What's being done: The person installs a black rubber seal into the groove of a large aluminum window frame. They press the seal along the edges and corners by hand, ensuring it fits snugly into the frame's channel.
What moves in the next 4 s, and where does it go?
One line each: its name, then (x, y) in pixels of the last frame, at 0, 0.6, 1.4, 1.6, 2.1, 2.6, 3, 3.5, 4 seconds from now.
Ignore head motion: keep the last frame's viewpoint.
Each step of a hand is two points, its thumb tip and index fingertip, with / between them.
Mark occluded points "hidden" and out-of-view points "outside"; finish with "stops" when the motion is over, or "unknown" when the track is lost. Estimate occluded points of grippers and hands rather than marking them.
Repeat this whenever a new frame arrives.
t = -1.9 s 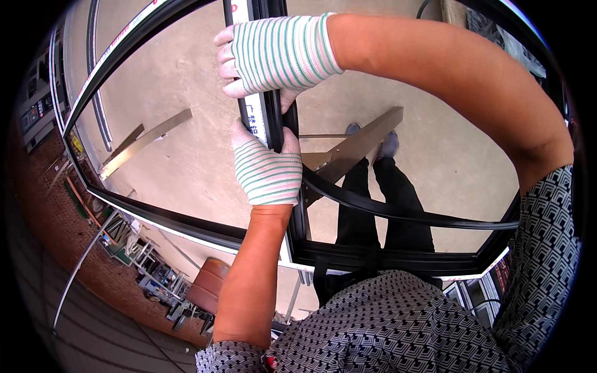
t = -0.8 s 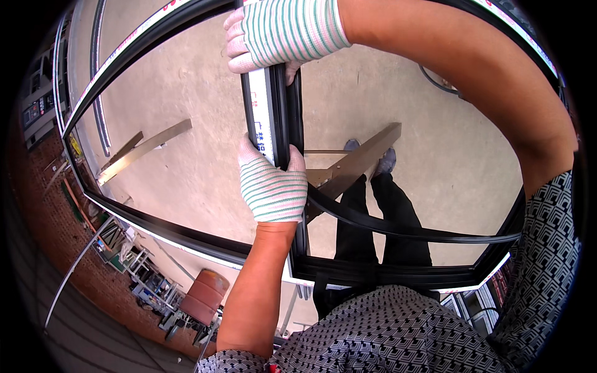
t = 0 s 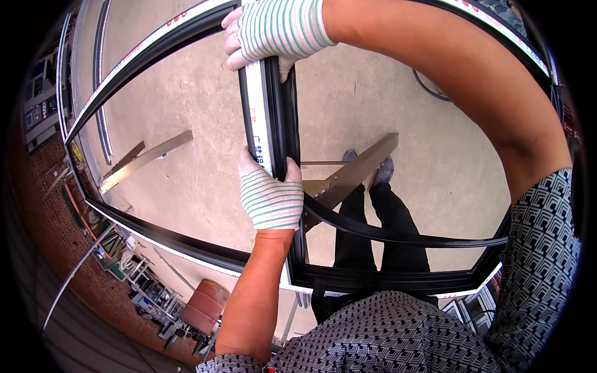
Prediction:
black rubber seal strip: (343, 224) (344, 223) (343, 224) (339, 219) (341, 215) (325, 234) (309, 242) (311, 252) (304, 251)
left hand: (287, 158)/(248, 143) (285, 159)/(246, 145) (284, 159)/(246, 145) (284, 155)/(245, 143) (291, 149)/(260, 143) (298, 143)/(262, 133) (301, 159)/(264, 146) (298, 220)/(267, 208) (289, 219)/(256, 208)
right hand: (256, 69)/(238, 59) (290, 89)/(296, 75) (266, 12)/(273, 22) (267, 17)/(276, 24) (368, 239)/(373, 214) (347, 261)/(347, 239) (320, 258)/(321, 238) (313, 258)/(313, 238) (308, 258)/(311, 239)

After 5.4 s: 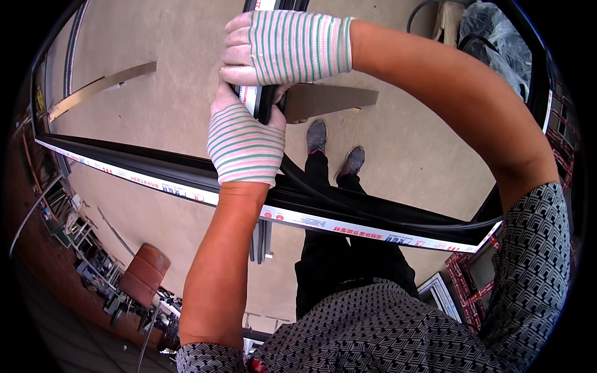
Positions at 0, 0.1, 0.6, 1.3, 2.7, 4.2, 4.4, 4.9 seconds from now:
black rubber seal strip: (308, 184) (307, 184) (308, 181) (307, 179) (307, 179) (316, 182) (318, 179) (322, 164)
left hand: (278, 102)/(232, 76) (276, 101)/(229, 75) (269, 105)/(225, 83) (268, 104)/(234, 83) (265, 109)/(226, 85) (275, 99)/(238, 82) (279, 101)/(243, 86) (280, 92)/(245, 80)
right hand: (265, 84)/(231, 73) (262, 82)/(234, 71) (260, 59)/(248, 53) (272, 31)/(259, 24) (287, 0)/outside (340, 200)/(340, 164) (343, 203)/(345, 175) (348, 182)/(347, 166)

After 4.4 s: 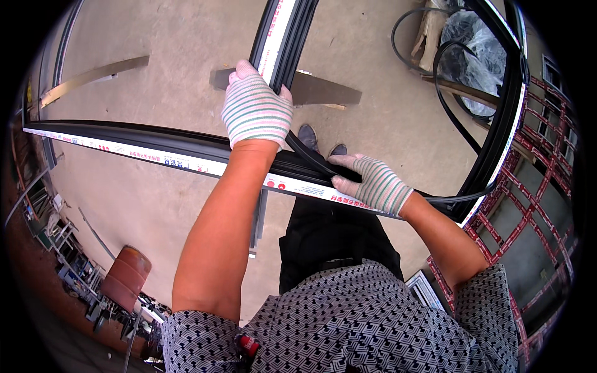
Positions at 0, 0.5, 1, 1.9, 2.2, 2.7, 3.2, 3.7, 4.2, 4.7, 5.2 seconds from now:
black rubber seal strip: (312, 159) (315, 146) (303, 150) (287, 162) (281, 160) (274, 159) (276, 163) (278, 155) (286, 152) (289, 161) (288, 164)
left hand: (279, 87)/(248, 72) (281, 79)/(250, 67) (275, 76)/(242, 64) (260, 136)/(209, 124) (255, 135)/(212, 125) (257, 143)/(219, 127) (283, 115)/(257, 90) (279, 110)/(256, 100) (245, 95)/(236, 99) (224, 129)/(214, 124) (227, 129)/(216, 127)
right hand: (335, 181)/(335, 158) (339, 162)/(337, 150) (334, 169)/(321, 149) (307, 167)/(293, 155) (302, 167)/(288, 155) (297, 166)/(284, 156) (300, 164)/(284, 154) (301, 162)/(294, 151) (308, 161)/(302, 149) (312, 167)/(299, 155) (306, 167)/(297, 156)

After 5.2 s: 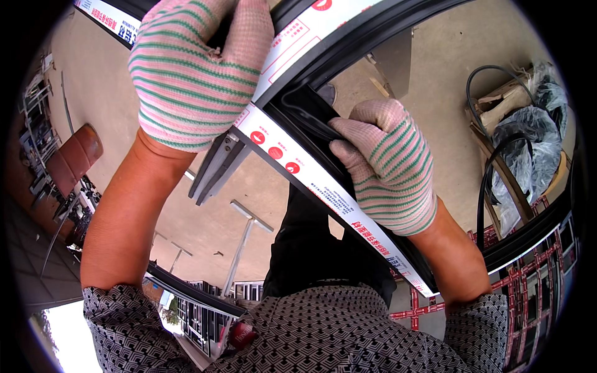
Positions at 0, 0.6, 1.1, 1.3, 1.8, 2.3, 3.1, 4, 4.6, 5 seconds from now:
black rubber seal strip: (312, 126) (326, 95) (342, 134) (339, 134) (335, 131) (346, 140) (324, 140) (320, 143) (323, 145) (321, 137)
left hand: (255, 15)/(238, 6) (258, 21)/(248, 11) (247, 7)/(230, 9) (245, 5)/(230, 11) outside/(229, 6) (240, 4)/(226, 14) (244, 2)/(226, 13) (251, 1)/(234, 21) outside/(240, 15) (253, 7)/(234, 3)
right hand: (336, 147)/(334, 124) (339, 143)/(337, 117) (400, 239)/(403, 211) (399, 231)/(401, 208) (401, 226)/(404, 210) (401, 224)/(412, 186) (371, 182)/(360, 149) (368, 181)/(351, 129) (368, 176)/(357, 125) (371, 173)/(369, 144)

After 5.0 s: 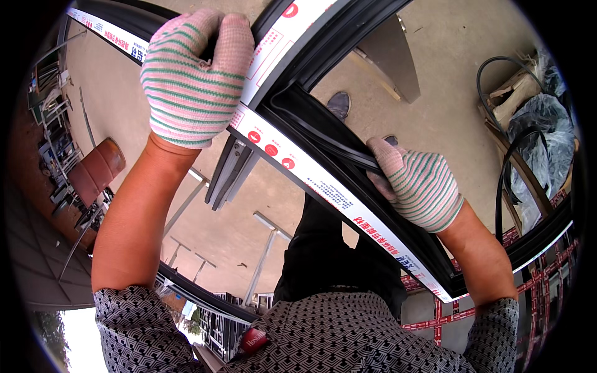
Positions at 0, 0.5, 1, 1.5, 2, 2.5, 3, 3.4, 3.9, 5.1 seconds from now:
black rubber seal strip: (326, 142) (330, 147) (321, 144) (316, 145) (317, 141) (311, 140) (316, 136) (331, 138) (337, 135) (385, 188)
left hand: (244, 26)/(229, 24) (312, 68)/(268, 5) (313, 34)/outside (305, 30)/outside (310, 19)/outside (314, 13)/outside (331, 3)/outside (346, 10)/outside (327, 165)/(293, 132) (358, 167)/(357, 153)
right hand: (378, 174)/(373, 145) (366, 171)/(369, 153) (353, 160)/(360, 152) (355, 147)/(348, 160) (354, 150)/(349, 155) (348, 144)/(344, 149) (349, 145)/(349, 140) (354, 149)/(366, 145) (366, 162)/(378, 148) (386, 194)/(380, 164)

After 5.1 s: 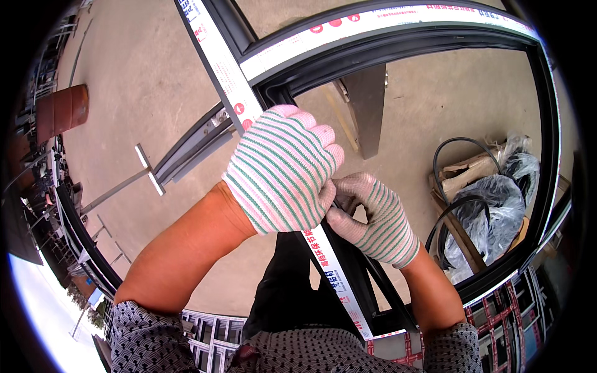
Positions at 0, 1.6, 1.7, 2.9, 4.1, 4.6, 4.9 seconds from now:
black rubber seal strip: (334, 205) (340, 226) (340, 225) (340, 231) (333, 206) (318, 189) (317, 193)
left hand: (315, 178)/(318, 166) (324, 186)/(324, 170) (325, 187)/(324, 171) (317, 188)/(321, 169) (308, 177)/(318, 163) (260, 168)/(215, 121) (271, 179)/(232, 137)
right hand: (332, 213)/(333, 186) (286, 59)/(270, 25) (286, 61)/(270, 26) (324, 45)/(301, 19) (330, 222)/(336, 210) stops

